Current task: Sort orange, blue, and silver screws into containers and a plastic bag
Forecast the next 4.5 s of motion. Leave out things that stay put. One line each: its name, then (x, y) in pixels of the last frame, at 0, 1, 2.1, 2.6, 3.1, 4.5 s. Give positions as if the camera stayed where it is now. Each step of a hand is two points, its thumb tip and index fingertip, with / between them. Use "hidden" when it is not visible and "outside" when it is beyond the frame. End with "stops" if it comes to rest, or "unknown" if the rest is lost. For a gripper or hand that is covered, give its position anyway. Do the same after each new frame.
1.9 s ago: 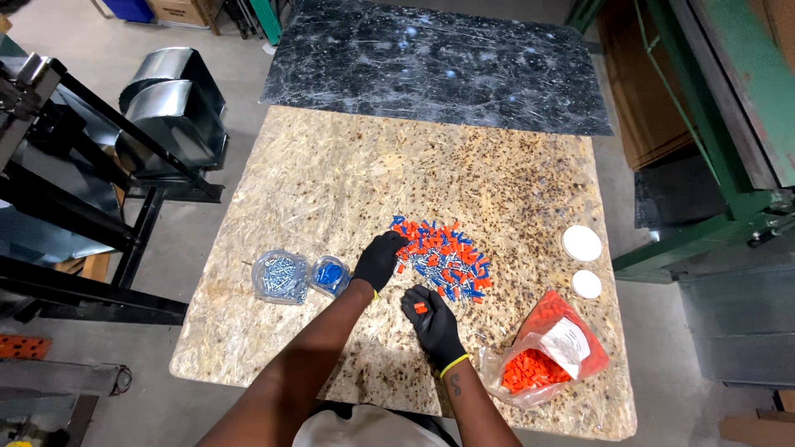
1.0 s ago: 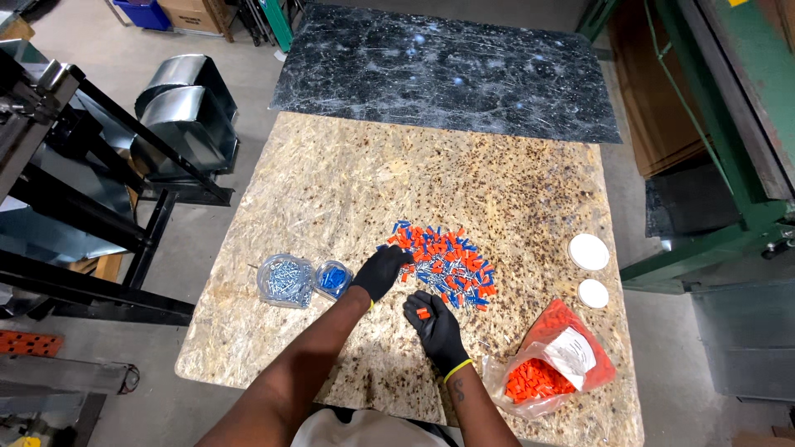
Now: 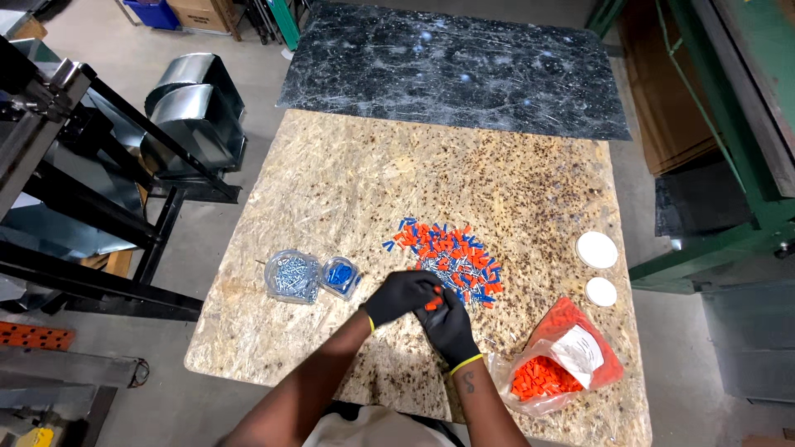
handful of orange plastic pieces: (432, 304) (450, 340) (445, 337) (445, 335) (447, 333) hidden
left hand: (434, 294)/(440, 277) (414, 377)/(416, 361) (426, 296)/(424, 286) (440, 322)/(433, 321) (415, 277)/(422, 267) (455, 335)/(464, 334)
right hand: (443, 287)/(430, 280) (458, 325)/(447, 317) (452, 327)/(442, 317) (456, 322)/(443, 312) (465, 326)/(449, 313) (535, 368)/(542, 384)

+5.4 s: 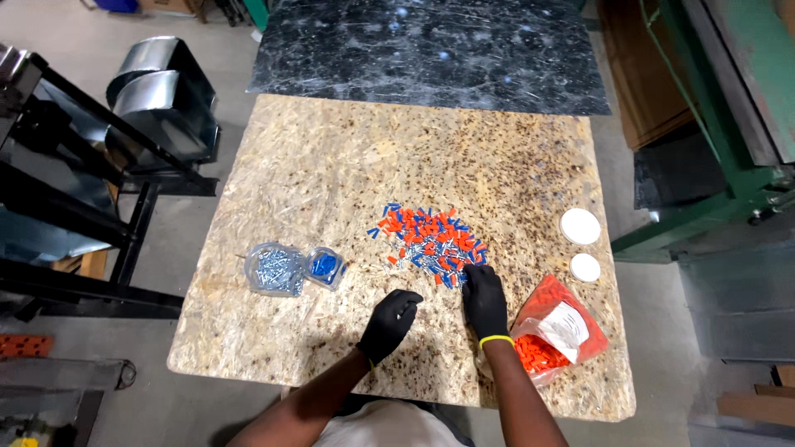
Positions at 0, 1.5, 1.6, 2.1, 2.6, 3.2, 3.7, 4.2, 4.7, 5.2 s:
handful of blue plastic anchors: hidden (475, 299) (472, 304) (461, 310) (453, 315) (455, 321) (453, 321) (427, 304) (358, 240) (328, 237)
left hand: (415, 303)/(421, 297) (453, 278)/(459, 265) (444, 274)/(441, 281) (448, 274)/(452, 273) (440, 275)/(443, 276) (446, 278)/(450, 268) (441, 271)/(443, 270) (398, 295)/(404, 284) (348, 315)/(357, 312) (339, 321)/(351, 321)
right hand: (464, 281)/(465, 264) (489, 299)/(479, 286) (485, 305)/(476, 294) (475, 307)/(467, 297) (468, 308)/(456, 298) (472, 312)/(458, 303) (469, 311)/(455, 302) (438, 292)/(424, 286) (369, 219)/(351, 228) (341, 210)/(317, 231)

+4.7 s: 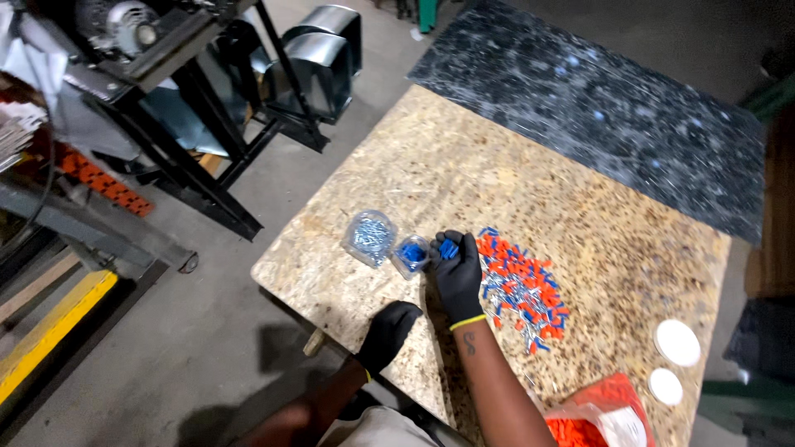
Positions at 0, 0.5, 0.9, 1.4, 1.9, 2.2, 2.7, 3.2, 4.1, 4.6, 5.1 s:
handful of blue plastic anchors: (448, 250) (430, 234) hidden hidden hidden hidden hidden hidden hidden hidden hidden
left hand: (413, 311)/(420, 312) (406, 312)/(414, 317) (408, 312)/(416, 316) (457, 290)/(462, 276) (500, 275)/(503, 254) (493, 273)/(503, 256) (487, 273)/(499, 262) (504, 270)/(501, 266) (487, 259)/(506, 237) (488, 262)/(498, 255) (503, 250)/(505, 244)
right hand: (468, 236)/(448, 237) (453, 216)/(423, 224) (450, 219)/(414, 226) (492, 308)/(484, 303) (508, 335)/(505, 325) (509, 330)/(506, 321) (514, 321)/(510, 312) (515, 305)/(510, 295) (520, 323)/(506, 306) stops

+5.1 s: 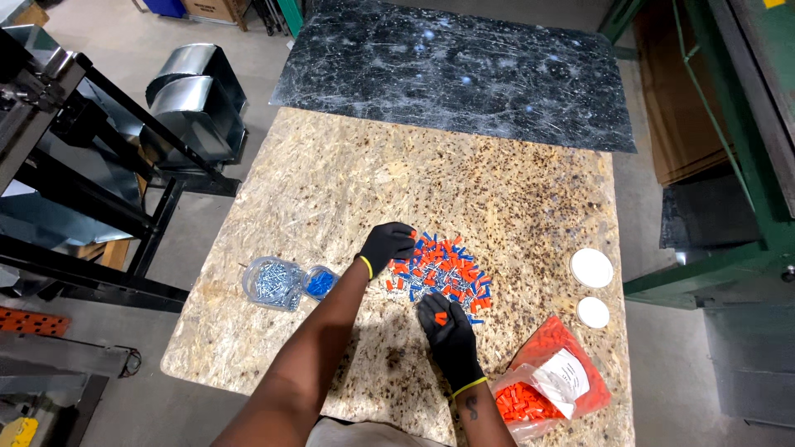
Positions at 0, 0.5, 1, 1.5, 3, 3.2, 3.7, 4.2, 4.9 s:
handful of orange plastic pieces: (441, 318) (437, 300) (436, 316) (437, 363) hidden hidden hidden hidden hidden
few orange plastic pieces: hidden hidden hidden hidden hidden (429, 278) (438, 309) (447, 338) (445, 345)
left hand: (414, 243)/(415, 236) (429, 280)/(432, 269) (414, 303)/(428, 284) (387, 339)/(399, 338) (430, 280)/(437, 267) (433, 278)/(432, 274) (427, 291)/(430, 286) (424, 285)/(426, 269) (444, 341)/(447, 328)
right hand: (454, 306)/(435, 293) (450, 285)/(433, 273) (449, 307)/(436, 295) (450, 344)/(442, 341) (472, 381)/(463, 368) (466, 372)/(456, 359) (451, 342)/(442, 328) (462, 331)/(447, 320) (460, 331)/(450, 318)

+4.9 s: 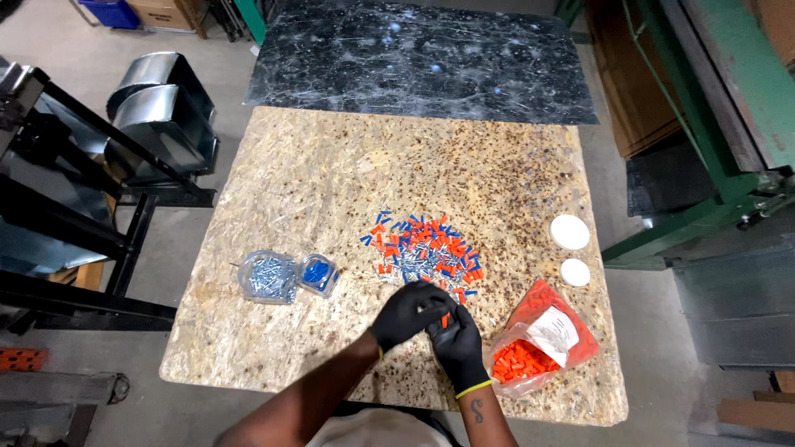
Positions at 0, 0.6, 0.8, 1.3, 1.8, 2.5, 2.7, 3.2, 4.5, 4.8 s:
few orange plastic pieces: (445, 320) (499, 369) (529, 363) hidden hidden hidden hidden hidden hidden hidden
left hand: (447, 310)/(448, 298) (434, 308)/(441, 308) (432, 308)/(437, 307) (401, 279)/(406, 275) (402, 288)/(399, 287) (399, 294)/(397, 294) (400, 292)/(399, 292) (430, 313)/(442, 309) (414, 280)/(412, 284) (422, 291)/(421, 297)
right hand: (458, 305)/(447, 295) (493, 367)/(492, 348) (529, 356)/(523, 348) (486, 338)/(481, 337) (466, 293)/(468, 281) (457, 300)/(458, 282) (452, 303)/(452, 294) (439, 304)/(426, 298) stops

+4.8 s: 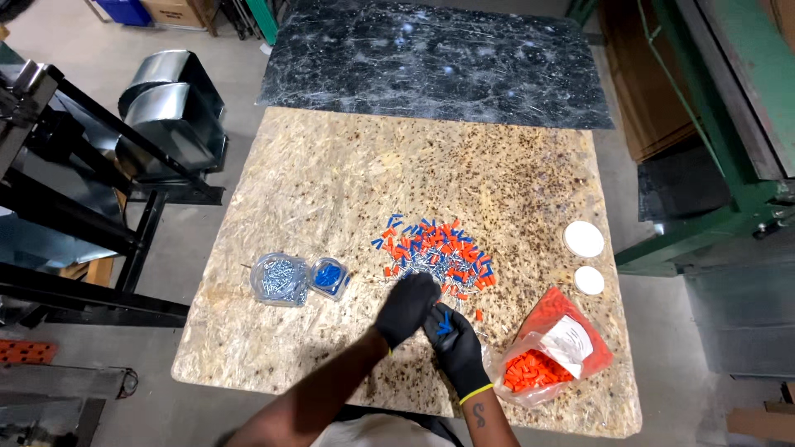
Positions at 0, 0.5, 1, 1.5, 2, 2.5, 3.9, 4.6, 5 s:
handful of blue plastic anchors: (445, 324) (443, 335) (438, 331) (395, 293) (337, 249) hidden hidden hidden hidden
few blue plastic anchors: hidden hidden hidden hidden hidden hidden hidden (392, 274) (426, 331)
left hand: (433, 298)/(431, 303) (406, 282)/(411, 270) (406, 275)/(407, 278) (349, 315)/(362, 317) (334, 339)/(346, 336) (335, 333)/(348, 335) (378, 238)/(381, 230) (393, 283)/(389, 273) (433, 332)/(429, 328)
right hand: (453, 314)/(438, 306) (455, 325)/(441, 313) (449, 317)/(434, 307) (410, 277)/(393, 275) (350, 233)/(329, 243) (354, 237)/(326, 248) (433, 323)/(417, 325) (432, 320)/(418, 323) (453, 330)/(431, 322)

